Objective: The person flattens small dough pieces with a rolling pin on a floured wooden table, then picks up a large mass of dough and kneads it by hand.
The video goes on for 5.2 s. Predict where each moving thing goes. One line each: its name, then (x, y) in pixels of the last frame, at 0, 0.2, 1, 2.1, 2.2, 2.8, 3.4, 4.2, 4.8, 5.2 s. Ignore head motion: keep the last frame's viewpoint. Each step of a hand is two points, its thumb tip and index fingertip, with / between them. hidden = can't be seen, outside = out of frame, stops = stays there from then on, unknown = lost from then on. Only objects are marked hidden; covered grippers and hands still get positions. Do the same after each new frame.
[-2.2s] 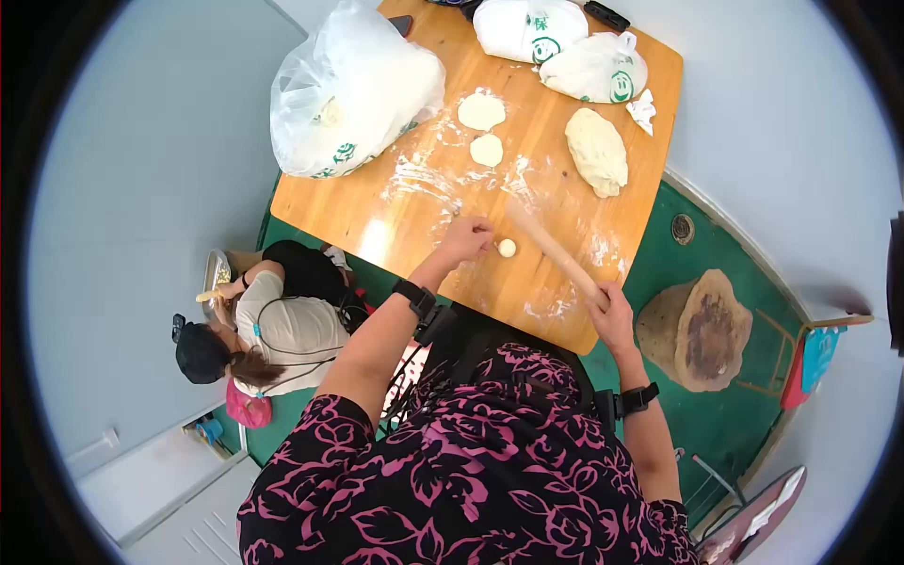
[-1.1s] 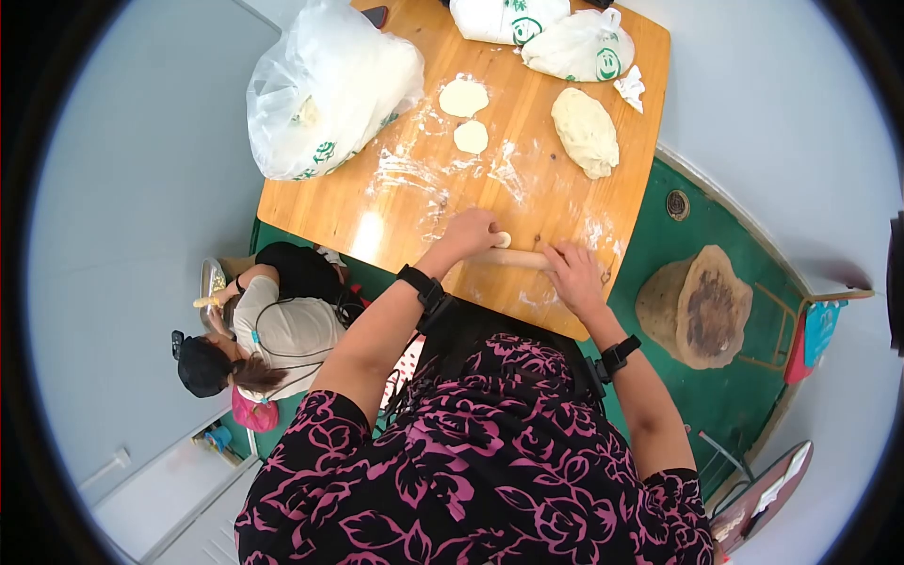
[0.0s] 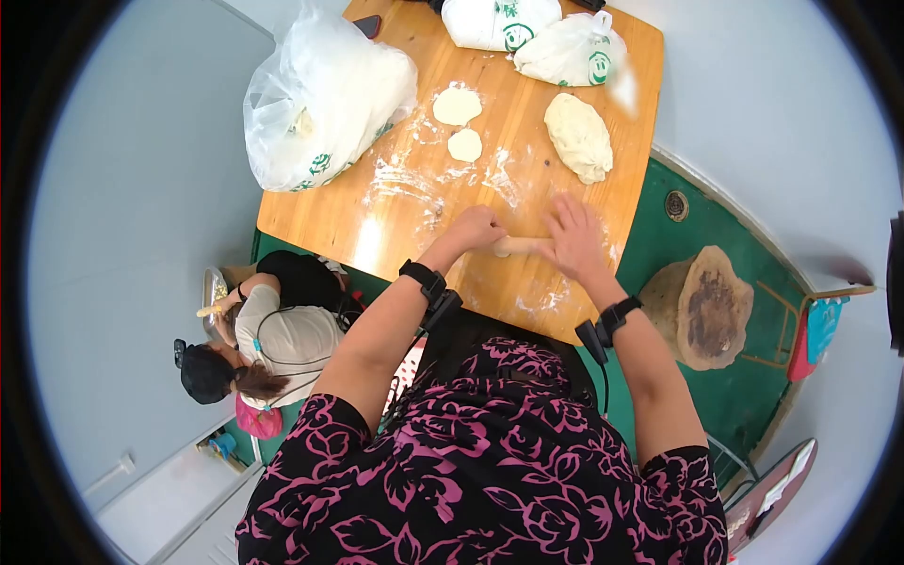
wooden rolling pin: (520, 244) (523, 267) (522, 255) (522, 275) (524, 276) (524, 270) (526, 243) (523, 240) (545, 265) (532, 256)
left hand: (501, 236)/(494, 233) (508, 252)/(503, 245) (501, 234)/(492, 237) (500, 258)/(492, 247) (505, 261)/(497, 250) (489, 249)/(474, 252) (483, 224)/(475, 223) (480, 250)/(464, 268) (495, 219)/(494, 217) (502, 240)/(490, 235)
right hand: (539, 240)/(547, 212) (546, 280)/(551, 257) (538, 251)/(550, 217) (543, 288)/(553, 270) (543, 289)/(552, 270) (543, 286)/(553, 261) (537, 243)/(551, 204) (544, 261)/(553, 241) (572, 283)/(581, 264) (537, 264)/(547, 232)

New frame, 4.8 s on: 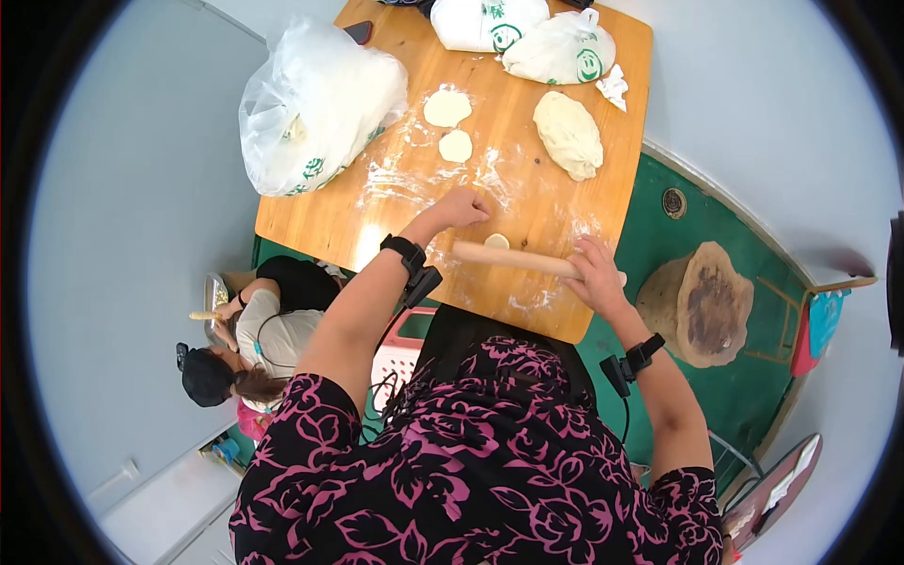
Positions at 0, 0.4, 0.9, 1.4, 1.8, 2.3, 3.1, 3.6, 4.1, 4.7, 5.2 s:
wooden rolling pin: (537, 263) (523, 254) (521, 236) (512, 243) (528, 229) (545, 266) (526, 254) (522, 265) (516, 263) (517, 263) (519, 286)
left hand: (487, 218)/(485, 217) (494, 239)/(483, 234) (479, 213)/(472, 214) (441, 218)/(435, 225) (485, 246)/(473, 258) (486, 218)/(488, 213) (508, 237)/(501, 231) (498, 239)/(493, 234) (499, 245)/(491, 240) (506, 246)/(504, 242) (491, 246)/(489, 244)
right hand: (564, 280)/(572, 261) (529, 262)/(538, 230) (533, 227)/(546, 192) (536, 251)/(544, 228) (548, 256)/(562, 240) (571, 286)/(580, 267) (545, 240)/(556, 216) (543, 258)/(556, 233) (540, 245)/(547, 218) (540, 242)/(550, 216) (548, 284)/(559, 257)

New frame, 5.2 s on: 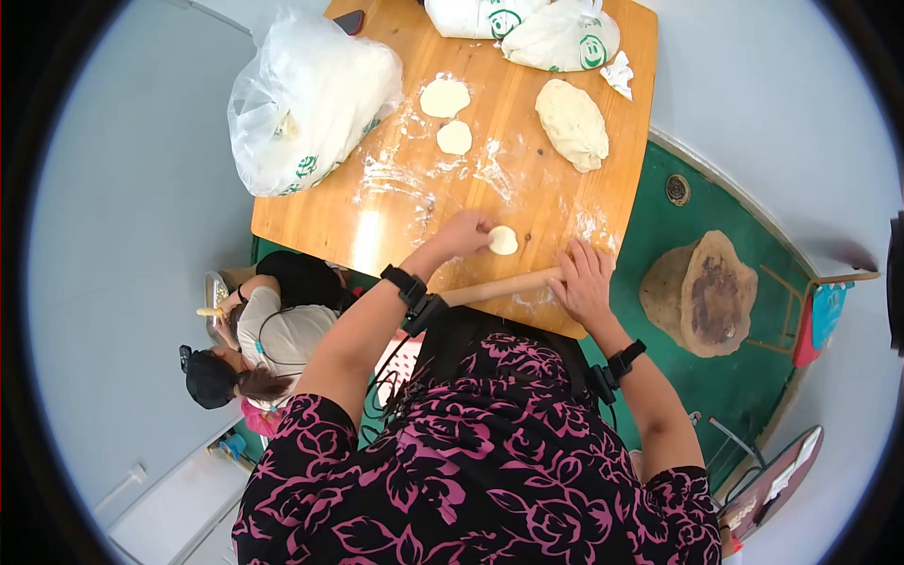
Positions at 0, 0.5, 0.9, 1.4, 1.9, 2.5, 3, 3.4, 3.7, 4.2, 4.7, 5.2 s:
wooden rolling pin: (523, 282) (523, 267) (517, 266) (519, 259) (520, 257) (519, 252) (524, 251) (528, 282) (523, 257) (527, 259) (525, 258) (529, 270)
small round dough piece: (503, 240) (506, 252) (497, 256) (505, 253) (509, 263) (506, 249) (510, 257) (497, 245) (503, 244) stops
left hand: (493, 241)/(491, 239) (512, 243)/(499, 239) (495, 247)/(488, 247) (498, 252)/(492, 248) (503, 249)/(497, 247) (498, 246)/(488, 245) (505, 244)/(498, 241) (489, 241)/(482, 239) (494, 243)/(487, 241) (506, 243)/(495, 238) stops
right hand: (553, 280)/(563, 252) (547, 244)/(555, 221) (547, 238)/(557, 214) (544, 223)/(555, 200) (541, 219)/(554, 194) (542, 217)/(557, 190) (542, 209)/(557, 181) (558, 281)/(572, 246) (550, 245)/(565, 214) (555, 250)/(567, 220) (554, 244)/(572, 216) (561, 270)/(567, 247)

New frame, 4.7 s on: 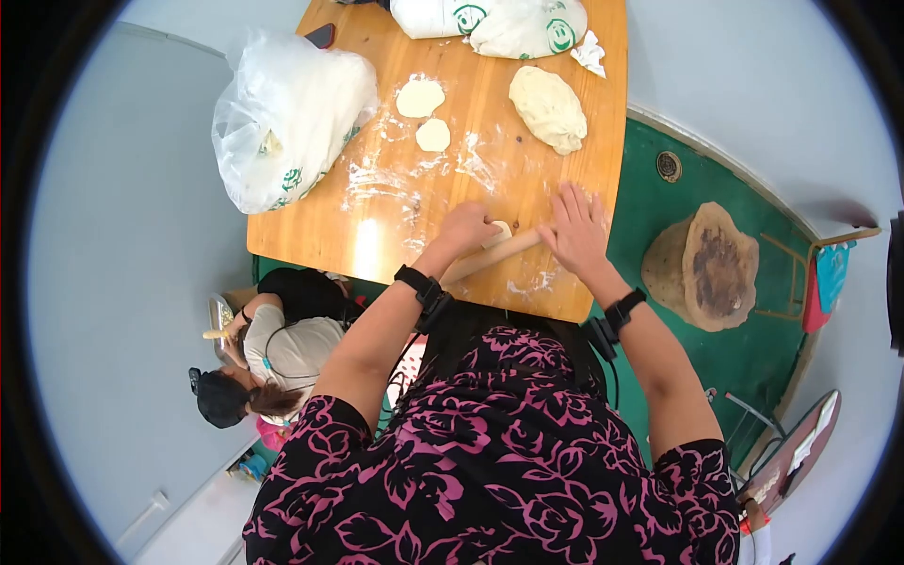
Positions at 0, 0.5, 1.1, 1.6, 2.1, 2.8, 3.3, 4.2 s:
left hand: (495, 227)/(484, 228) (498, 233)/(485, 230) (484, 232)/(466, 231) (490, 226)/(485, 219) (490, 232)/(483, 226) (500, 222)/(503, 216) (504, 221)/(503, 216) (494, 232)/(489, 228)
right hand: (542, 229)/(557, 198) (552, 254)/(556, 230) (522, 224)/(538, 187) (519, 208)/(533, 179) (551, 266)/(555, 245) (525, 216)/(535, 187) (528, 220)/(535, 190) (523, 220)/(528, 189)

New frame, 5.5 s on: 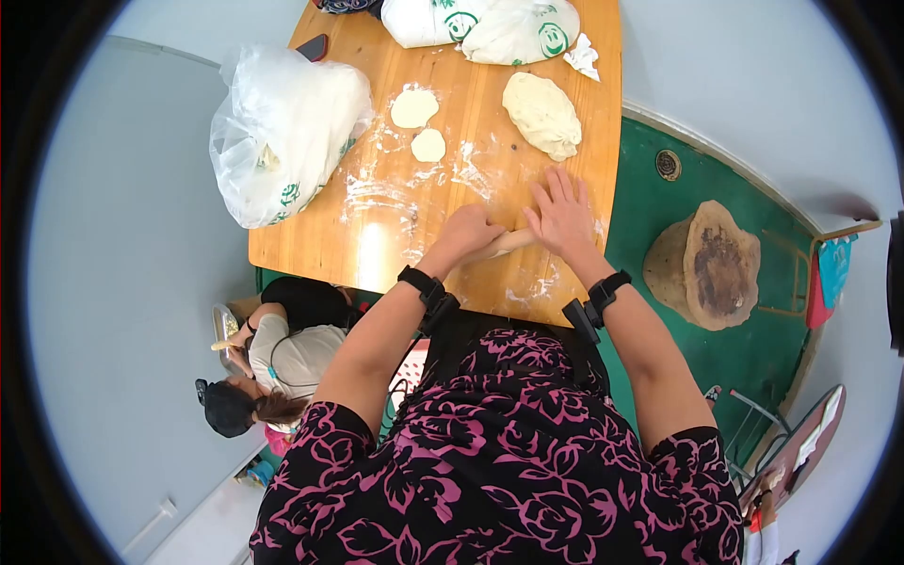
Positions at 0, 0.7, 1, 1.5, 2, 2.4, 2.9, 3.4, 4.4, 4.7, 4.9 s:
wooden rolling pin: (514, 240) (523, 274) (533, 272) (541, 261) (532, 252) stops
small round dough piece: (497, 243) (492, 247) (508, 243) (488, 238) (482, 231) (484, 237) (485, 225) stops
left hand: (498, 231)/(485, 232) (485, 244)/(475, 241) (511, 237)/(506, 240) (487, 239)/(482, 240) (483, 231)/(474, 228) (486, 231)/(480, 230) (487, 216)/(483, 218) (488, 210)/(487, 211) stops
right hand: (527, 216)/(538, 190) (544, 270)/(549, 261) (554, 266)/(559, 261) (551, 259)/(558, 252) (536, 262)/(549, 243) (537, 270)/(548, 247) stops

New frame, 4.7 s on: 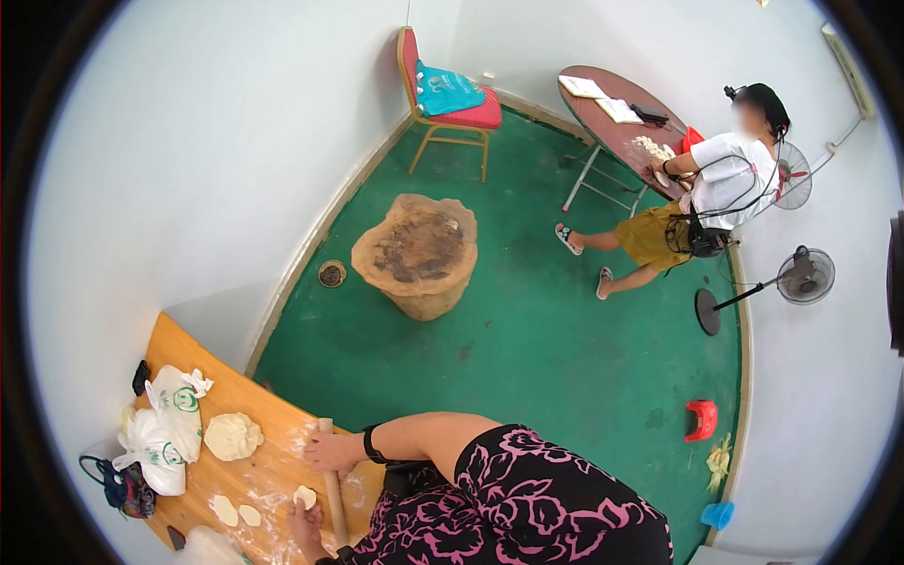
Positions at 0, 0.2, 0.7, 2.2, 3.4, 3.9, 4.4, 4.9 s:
wooden rolling pin: (332, 482) (331, 482) (332, 481) (331, 483) (313, 485) (307, 482) (318, 485) (318, 482)
right hand: (343, 481)/(322, 470) (344, 481)/(322, 470) (345, 481)/(322, 469) (330, 471)/(326, 466) (313, 478)/(291, 467) (314, 480)/(289, 469) (321, 475)/(303, 468) (323, 477)/(298, 466)

